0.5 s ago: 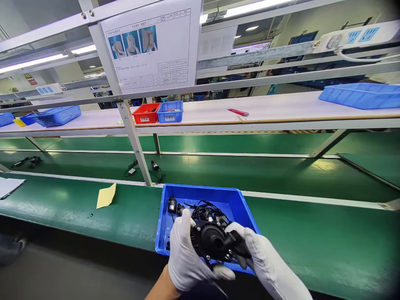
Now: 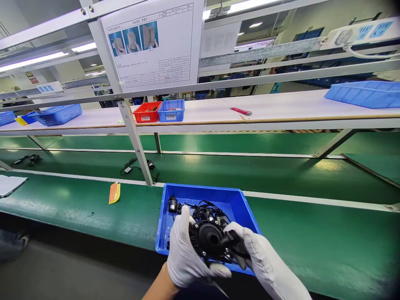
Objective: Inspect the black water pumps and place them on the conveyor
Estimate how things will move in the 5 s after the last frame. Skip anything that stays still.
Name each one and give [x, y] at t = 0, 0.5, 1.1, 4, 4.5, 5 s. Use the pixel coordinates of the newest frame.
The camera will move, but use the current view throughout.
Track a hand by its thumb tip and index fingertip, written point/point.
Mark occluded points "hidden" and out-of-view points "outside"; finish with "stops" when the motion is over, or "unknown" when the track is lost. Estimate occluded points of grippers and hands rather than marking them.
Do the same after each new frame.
black water pump with cord: [210, 238] [211, 236] [208, 232] [254, 151] [220, 148] [182, 166]
right hand: [240, 230]/[235, 255] [239, 228]/[226, 250] [234, 225]/[230, 252] [255, 155]/[254, 163] [217, 167]/[219, 168] [175, 204]/[174, 199]

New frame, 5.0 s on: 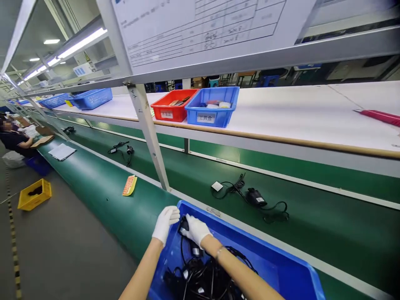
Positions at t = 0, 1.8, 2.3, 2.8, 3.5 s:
black water pump with cord: [184, 225] [188, 234] [182, 235] [180, 241] [180, 241]
left hand: [175, 208]/[177, 210] [190, 232]/[189, 233] [183, 249]/[178, 237] outside outside
right hand: [185, 226]/[186, 219] outside unknown

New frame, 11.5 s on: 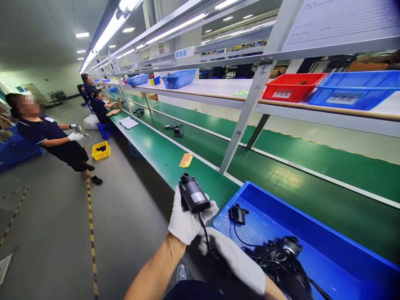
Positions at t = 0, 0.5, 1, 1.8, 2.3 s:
black water pump with cord: [193, 194] [190, 204] [183, 219] [200, 244] [196, 246]
left hand: [180, 187]/[200, 189] [180, 193]/[202, 203] [170, 205]/[192, 202] [218, 290]/[186, 216] [215, 287]/[182, 219]
right hand: [214, 228]/[202, 229] [206, 241]/[215, 263] unknown

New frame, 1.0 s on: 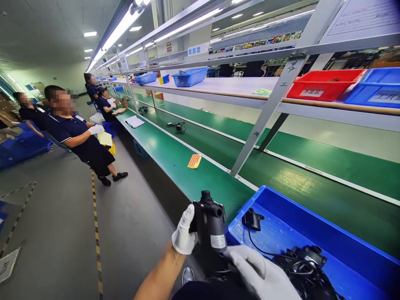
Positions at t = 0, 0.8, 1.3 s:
black water pump with cord: [210, 227] [232, 256] [228, 259]
left hand: [195, 211]/[216, 208] outside/[214, 224] outside/[210, 227]

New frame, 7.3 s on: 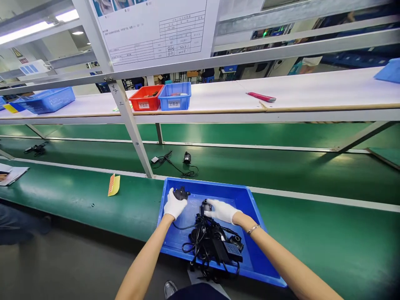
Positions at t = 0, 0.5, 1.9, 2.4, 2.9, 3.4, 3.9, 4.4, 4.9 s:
black water pump with cord: [181, 195] [178, 211] [172, 219] stops
left hand: [187, 199]/[175, 190] [182, 213]/[176, 209] [170, 238]/[181, 252] [165, 230]/[174, 229] unknown
right hand: [204, 213]/[204, 204] [234, 261]/[241, 278] [197, 267]/[203, 273] [206, 270]/[210, 281] [197, 279]/[199, 281] outside [218, 270]/[214, 268] [204, 206]/[206, 201] [202, 212]/[201, 204]

